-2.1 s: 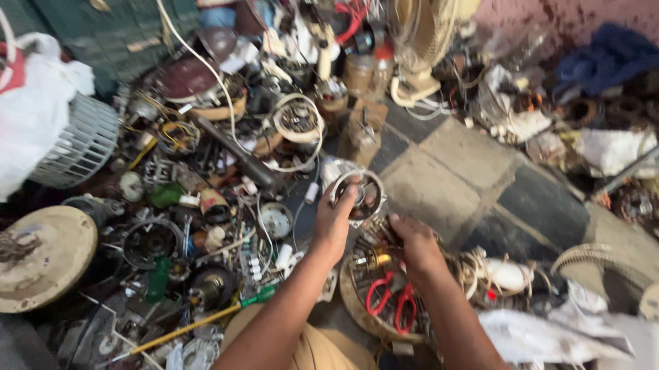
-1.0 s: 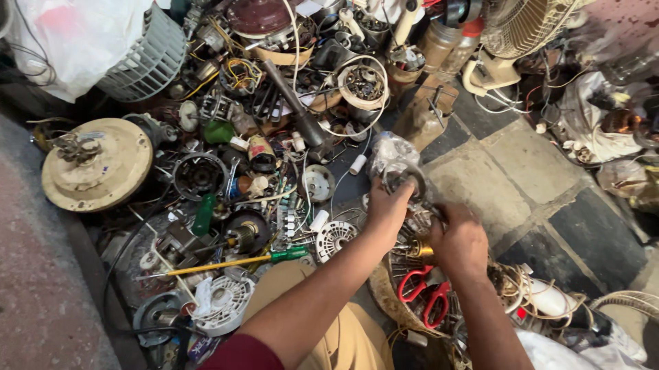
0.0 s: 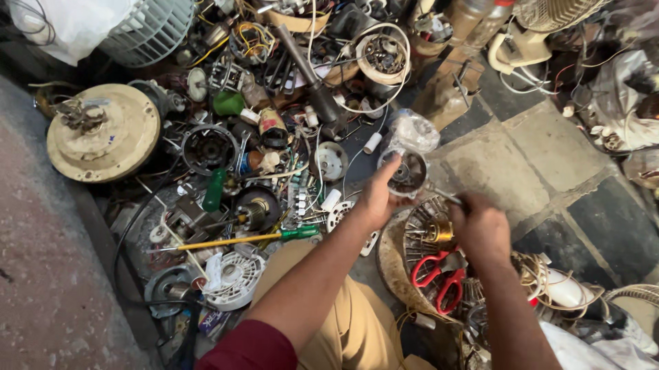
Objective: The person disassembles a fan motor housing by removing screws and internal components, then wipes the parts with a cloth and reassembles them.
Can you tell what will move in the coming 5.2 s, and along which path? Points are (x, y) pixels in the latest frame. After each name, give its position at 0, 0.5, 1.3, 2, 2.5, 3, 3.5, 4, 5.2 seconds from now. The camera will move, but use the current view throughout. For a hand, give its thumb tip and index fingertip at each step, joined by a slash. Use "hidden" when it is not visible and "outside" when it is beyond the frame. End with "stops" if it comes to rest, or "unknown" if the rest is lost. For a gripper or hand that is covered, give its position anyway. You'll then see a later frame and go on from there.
round metal motor end cover: (404, 172) (410, 179) (416, 177) (319, 136) (355, 151) (387, 165) (387, 145) (375, 137) (435, 133)
short steel pivot pin: (443, 194) hidden hidden (349, 134) (386, 155) (418, 174) (429, 165) (419, 148) (488, 148)
flanged steel pipe: hidden hidden hidden hidden outside hidden hidden hidden (464, 176)
left hand: (397, 158)/(415, 165) (398, 163)/(416, 168) (398, 159)/(412, 157) (295, 124)/(315, 118) unknown
right hand: (451, 206)/(456, 197) (425, 203)/(436, 186) (428, 202)/(440, 190) outside outside outside outside outside (431, 181)/(440, 170)

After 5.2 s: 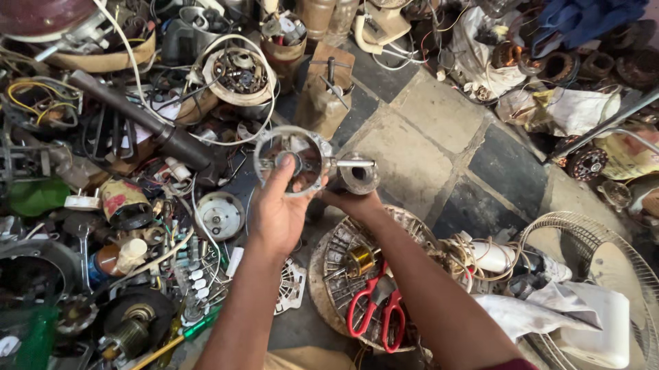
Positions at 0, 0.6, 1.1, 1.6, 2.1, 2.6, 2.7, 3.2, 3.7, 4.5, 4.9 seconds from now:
round metal motor end cover: (292, 161) (246, 151) (208, 151) (298, 162) (290, 164) (287, 158) (288, 159) (279, 156) (265, 156) (268, 157) (270, 159)
short steel pivot pin: (354, 162) (315, 144) (280, 133) (357, 164) (342, 168) (343, 165) (344, 164) (340, 164) (318, 156) (318, 159) (322, 163)
flanged steel pipe: (352, 179) (367, 169) (357, 175) (337, 180) (324, 190) stops
grey-white cloth rag: (530, 311) (530, 311) (530, 311) (530, 311) (530, 311) (530, 311) (530, 311) (530, 311) (530, 311) (520, 294) (531, 301)
left hand: (282, 159)/(295, 147) (214, 146)/(240, 131) (171, 150)/(198, 125) (266, 158)/(299, 150) (285, 157)/(288, 155) (250, 152)/(282, 145) (250, 151)/(283, 145) (245, 157)/(257, 141) (239, 166)/(264, 152) (247, 161)/(270, 153) (246, 165)/(272, 152)
right hand: (321, 196)/(327, 179) (372, 153)/(378, 154) (369, 152)/(361, 154) (334, 164)/(319, 171) (376, 172)/(358, 177) (420, 238)/(425, 225) (397, 301)/(404, 279) outside/(459, 354) (524, 339)/(528, 321) (459, 317)/(459, 299) (466, 304)/(458, 292)

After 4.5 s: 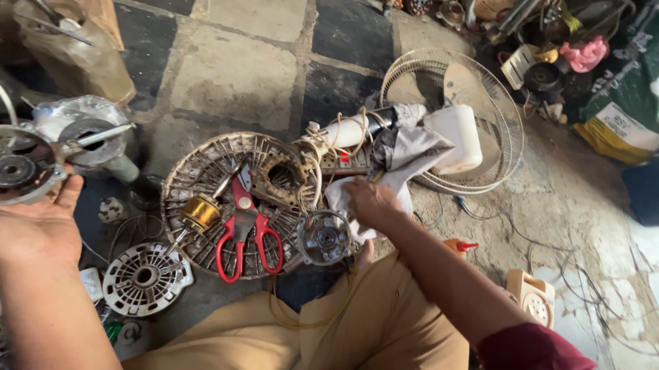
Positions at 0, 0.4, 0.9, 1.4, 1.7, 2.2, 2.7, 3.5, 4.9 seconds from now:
round metal motor end cover: (19, 166) (16, 169) (14, 166) (7, 174) (9, 173) (15, 171) (24, 170) (45, 171) (45, 167)
short steel pivot pin: (105, 135) (108, 138) (111, 135) (108, 141) (111, 141) (116, 140) (119, 140) (126, 141) (118, 139)
red-handled pliers: hidden hidden hidden hidden (360, 219) (397, 149) (420, 42) (184, 152) (120, 163)
grey-white cloth rag: (396, 164) (404, 167) (408, 174) (408, 174) (408, 174) (395, 197) (353, 219) stops
left hand: outside/(21, 160) outside/(18, 158) outside/(10, 154) outside outside outside outside outside/(18, 157) outside/(31, 166)
right hand: (356, 212)/(352, 196) (353, 200)/(346, 192) (360, 234)/(352, 204) (341, 221)/(346, 205) (361, 220)/(358, 213) (406, 179)/(415, 167) (415, 88)/(403, 74) (195, 184)/(191, 164) (126, 165)/(156, 198)

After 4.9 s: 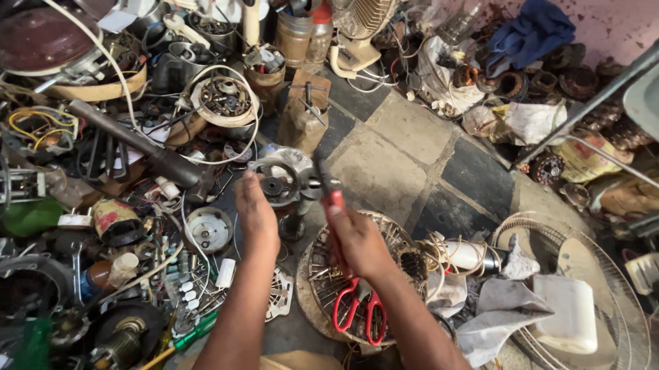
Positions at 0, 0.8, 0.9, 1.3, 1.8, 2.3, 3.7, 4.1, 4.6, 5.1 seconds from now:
round metal motor end cover: (274, 182) (279, 185) (272, 181) (282, 185) (284, 187) (289, 189) (282, 169) (282, 170) (284, 173) (284, 195)
short steel pivot pin: (320, 183) (323, 185) (323, 184) (326, 176) (325, 180) (328, 184) (339, 156) (338, 160) (339, 167) (332, 178)
red-handled pliers: (331, 200) (346, 198) (332, 208) (361, 189) (357, 182) (338, 205) (333, 209) (333, 212) (333, 223) (325, 234)
left hand: (249, 174)/(264, 178) (252, 178)/(265, 178) (251, 174)/(261, 171) (279, 185)/(269, 171) (268, 193)/(271, 169) (261, 192)/(276, 172) (280, 172)/(269, 159) (282, 173)/(272, 159) (283, 173)/(274, 159) (259, 160)/(279, 175)
right hand: (338, 204)/(333, 232) (333, 203)/(335, 228) (332, 208)/(337, 237) (359, 193)/(351, 214) (359, 191)/(350, 216) (334, 206)/(325, 214) (335, 264)/(327, 216) (335, 264)/(328, 223) (334, 268)/(325, 235) (333, 280)/(346, 211)

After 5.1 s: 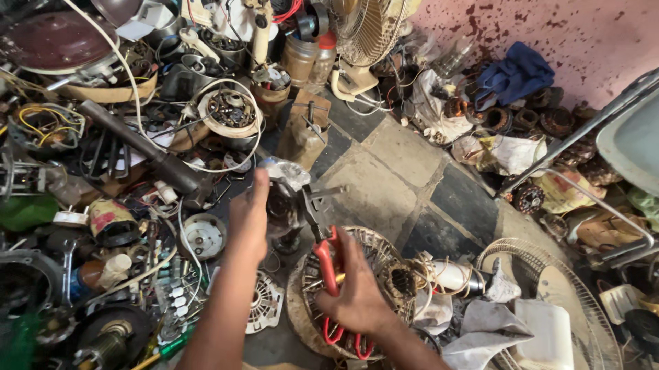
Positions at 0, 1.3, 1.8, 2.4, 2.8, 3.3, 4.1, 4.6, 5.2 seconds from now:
round metal motor end cover: (280, 207) (285, 198) (296, 211) (303, 216) (304, 217) (305, 217) stops
short steel pivot pin: (327, 192) (330, 181) (351, 215) (362, 222) (358, 225) stops
red-handled pliers: (322, 244) hidden outside stops
left hand: (259, 172)/(276, 188) (257, 174)/(273, 173) (276, 178)/(293, 192) (283, 179)/(299, 195) (288, 181)/(301, 196) (289, 183)/(301, 197) stops
right hand: (325, 290)/(340, 224) (396, 350)/(392, 326) (414, 287)/(414, 281) (368, 223)/(363, 225) (364, 228)/(362, 227) (369, 220)/(364, 238) (367, 223)/(363, 229) (365, 224)/(360, 232) (368, 220)/(355, 214)

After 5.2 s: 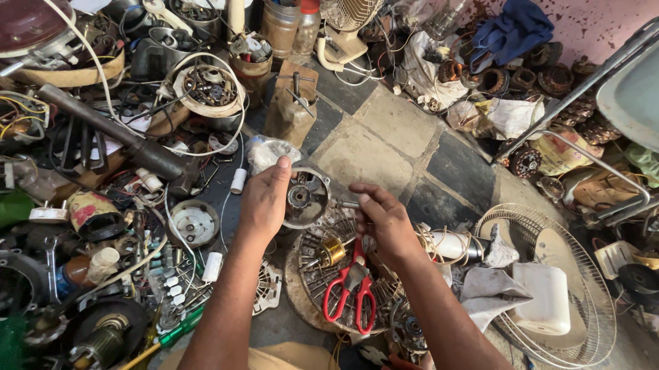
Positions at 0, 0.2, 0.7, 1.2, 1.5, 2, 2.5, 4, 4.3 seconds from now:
round metal motor end cover: (303, 197) (293, 184) (284, 165) (288, 165) (294, 140) (327, 199) (327, 199) hidden hidden
short steel pivot pin: (351, 205) (370, 207) hidden hidden hidden hidden hidden hidden hidden
grey-white cloth rag: (492, 294) (492, 294) (492, 294) (492, 294) (492, 294) (499, 292) (579, 315) (494, 251) (490, 252)
rusty motor stator: (383, 263) (383, 263) (383, 263) (383, 263) (383, 263) (383, 263) (383, 263) (428, 259) (429, 254)
left hand: (283, 161)/(295, 179) (258, 158)/(280, 165) (261, 156)/(274, 167) (251, 160)/(268, 171) (265, 171)/(259, 166) (253, 172)/(246, 162) (442, 280)/(435, 258) (385, 280)/(387, 230) (383, 280)/(383, 230)
right hand: (364, 195)/(351, 189) (378, 194)/(370, 186) (482, 261)/(481, 249) (458, 280)/(455, 268) (450, 270)/(448, 259) (470, 300)/(512, 289) (511, 285)/(500, 282) (400, 249)/(399, 223) (412, 238)/(412, 219)

